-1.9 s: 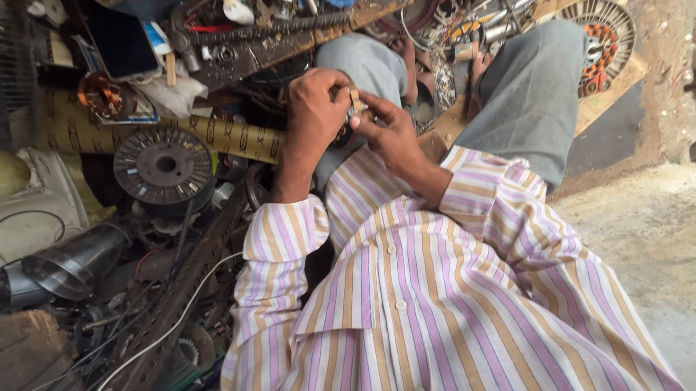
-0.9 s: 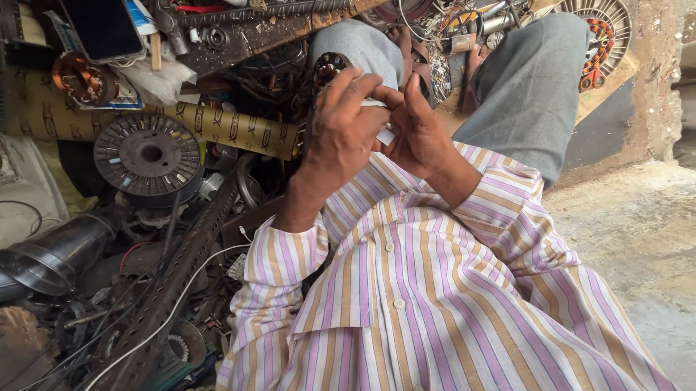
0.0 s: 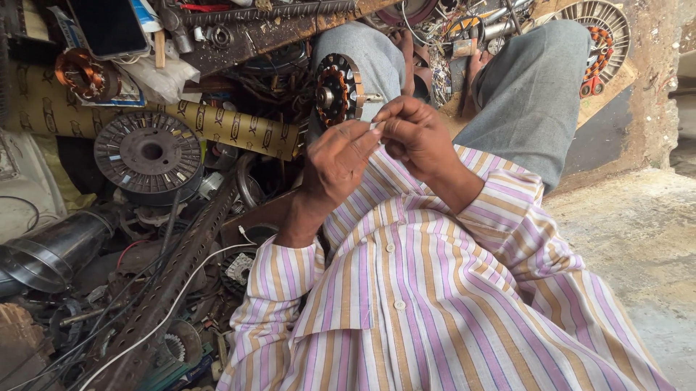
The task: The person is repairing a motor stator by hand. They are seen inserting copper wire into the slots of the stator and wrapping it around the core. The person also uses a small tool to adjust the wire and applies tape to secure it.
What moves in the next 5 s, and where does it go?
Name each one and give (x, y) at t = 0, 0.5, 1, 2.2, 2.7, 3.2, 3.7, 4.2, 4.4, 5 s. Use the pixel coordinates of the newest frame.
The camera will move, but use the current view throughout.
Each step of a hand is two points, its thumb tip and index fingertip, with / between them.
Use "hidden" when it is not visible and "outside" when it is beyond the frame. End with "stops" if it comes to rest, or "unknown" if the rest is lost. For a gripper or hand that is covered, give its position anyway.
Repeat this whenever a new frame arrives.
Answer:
small motor stator with copper windings: (338, 91) (338, 91) (341, 107) (344, 94) (336, 83) (336, 83) (336, 83) (336, 83) (336, 83) (341, 97)
small white insulation piece: (373, 127) (361, 115) (345, 85) hidden hidden hidden hidden hidden hidden hidden
small white insulation piece: hidden hidden hidden hidden hidden (363, 120) (363, 124) (368, 128) (361, 131) (342, 74)
left hand: (371, 139)/(373, 131) (354, 119)/(353, 103) (337, 78)/(338, 71) (346, 80)/(350, 70) (382, 120)/(385, 98) (359, 108)/(358, 106) (358, 126)/(356, 123) (366, 141)/(364, 134) (363, 131)/(358, 126) (336, 68)/(337, 61)
right hand: (382, 125)/(382, 119) (368, 119)/(373, 112) (349, 90)/(347, 75) (356, 101)/(361, 79) (431, 67)/(383, 70) (373, 128)/(375, 119) (371, 128)/(374, 122) (379, 124)/(380, 119) (370, 136)/(372, 126) (352, 84)/(350, 66)

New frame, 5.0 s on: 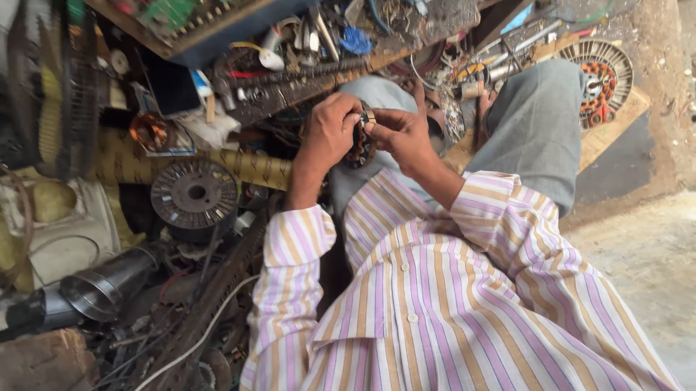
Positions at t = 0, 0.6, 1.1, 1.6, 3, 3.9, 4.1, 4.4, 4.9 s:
small motor stator with copper windings: (358, 136) (354, 133) (354, 130) (356, 131) (357, 109) (359, 108) (358, 109) (359, 111) (356, 127)
left hand: (353, 113)/(353, 107) (358, 121)/(357, 116) (355, 123)/(355, 117) (355, 124)/(361, 113) (307, 210)/(283, 189) outside outside outside (380, 197)/(378, 187)
right hand: (368, 125)/(365, 111) (363, 141)/(364, 120) (365, 141)/(369, 118) (369, 140)/(374, 112) (369, 100)/(367, 80) (372, 101)/(371, 82) (379, 99)/(379, 76) (394, 96)/(393, 77) (377, 154)/(358, 179)

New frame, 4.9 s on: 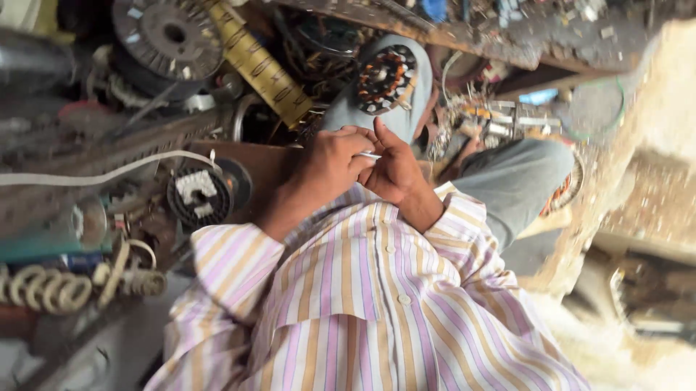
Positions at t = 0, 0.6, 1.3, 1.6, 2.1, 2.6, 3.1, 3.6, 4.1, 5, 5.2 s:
small motor stator with copper windings: (386, 79) (386, 79) (386, 79) (386, 79) (386, 79) (379, 89) (377, 93) (381, 93) (384, 89) (399, 71) (399, 71)
small stack of white insulation pieces: (370, 155) hidden hidden hidden (418, 116) (410, 100) (397, 117) (405, 110) (406, 134) (395, 146) (395, 145)
small white insulation piece: hidden (375, 147) (376, 143) (381, 138) (383, 93) (383, 86) (383, 81) hidden hidden hidden hidden
left hand: (369, 155)/(372, 145) (367, 153)/(374, 143) (372, 145)/(375, 141) (373, 142)/(379, 136) (376, 93)/(382, 86) (390, 63)/(393, 61) (379, 79)/(384, 70) (388, 87)/(393, 62) (352, 128)/(408, 66) (392, 136)/(401, 123) (392, 140)/(399, 128)
right hand: (383, 119)/(351, 130) (384, 150)/(378, 151) (381, 151)/(384, 145) (384, 147)/(389, 138) (390, 106)/(397, 105) (391, 96)/(397, 76) (377, 110)/(388, 88) (384, 109)/(396, 87) (410, 120)/(401, 105) (416, 126)/(390, 120) (423, 128)/(389, 121)

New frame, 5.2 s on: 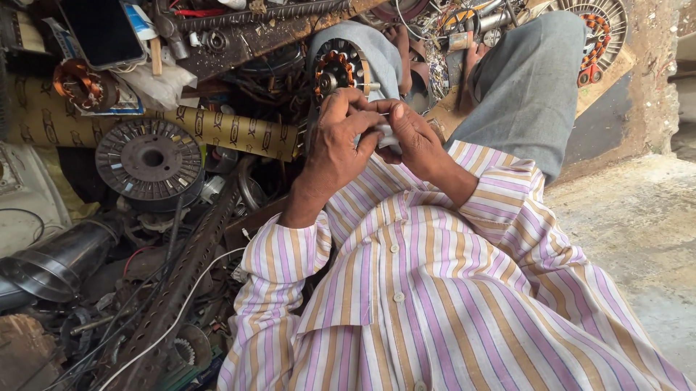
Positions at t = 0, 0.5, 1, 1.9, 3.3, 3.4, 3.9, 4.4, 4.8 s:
small stack of white insulation pieces: (386, 136) hidden hidden hidden hidden hidden (395, 106) (386, 131) hidden
small white insulation piece: hidden (371, 122) (370, 123) (372, 127) (358, 77) (356, 78) hidden hidden hidden
left hand: (379, 133)/(379, 119) (365, 127)/(364, 124) (362, 127)/(363, 123) (370, 135)/(369, 125) (355, 79)/(358, 61) (348, 82)/(350, 66) (343, 82)/(348, 60) (384, 119)/(382, 107) (365, 124)/(375, 110)
right hand: (401, 106)/(367, 114) (383, 124)/(379, 118) (374, 130)/(376, 118) (382, 121)/(385, 117) (363, 97)/(364, 81) (361, 98)/(363, 81) (396, 78)/(376, 78) (403, 98)/(362, 92) (385, 117)/(382, 114)

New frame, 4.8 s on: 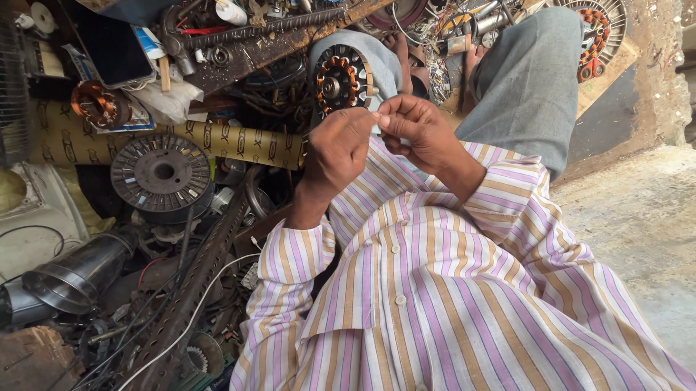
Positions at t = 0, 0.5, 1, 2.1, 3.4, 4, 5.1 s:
small motor stator with copper windings: (343, 81) (343, 81) (343, 81) (342, 99) (340, 94) (339, 87) (339, 84)
left hand: (365, 126)/(374, 112) (368, 120)/(366, 116) (373, 130)/(372, 125) (346, 75)/(344, 68) (357, 136)/(352, 74) (357, 126)/(361, 100) (364, 119)/(363, 112)
right hand: (385, 119)/(382, 117) (379, 124)/(381, 115) (381, 125)/(381, 113) (358, 106)/(355, 81) (358, 112)/(364, 97) (365, 108)/(370, 90) (377, 125)/(380, 116)

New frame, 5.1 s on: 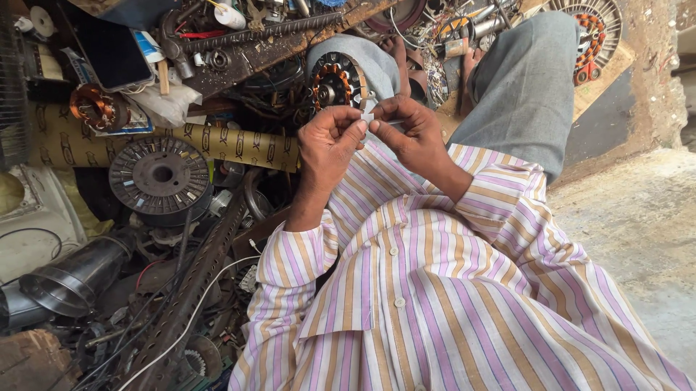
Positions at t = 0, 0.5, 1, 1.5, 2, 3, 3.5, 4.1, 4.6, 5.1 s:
small motor stator with copper windings: (338, 86) (338, 86) (339, 94) (334, 107) (336, 92) stops
small white insulation piece: (368, 112) (370, 124) (348, 81) hidden hidden hidden hidden hidden hidden hidden
small white insulation piece: hidden hidden hidden hidden hidden hidden (366, 105) (356, 119) (364, 115) (361, 123)
left hand: (361, 122)/(361, 115) (364, 130)/(368, 127) (343, 87)/(345, 78) (344, 83)/(343, 73) (345, 88)/(345, 74) (374, 129)/(375, 118) (373, 135)/(382, 121) (353, 126)/(351, 112) (359, 137)/(359, 128) (354, 129)/(353, 115)
right hand: (374, 128)/(378, 119) (377, 126)/(378, 119) (361, 101)/(368, 85) (348, 101)/(345, 86) (357, 92)/(352, 79) (389, 88)/(361, 104) (373, 100)/(367, 114) (363, 126)/(363, 121) (367, 121)/(364, 118) (368, 128)/(368, 123)

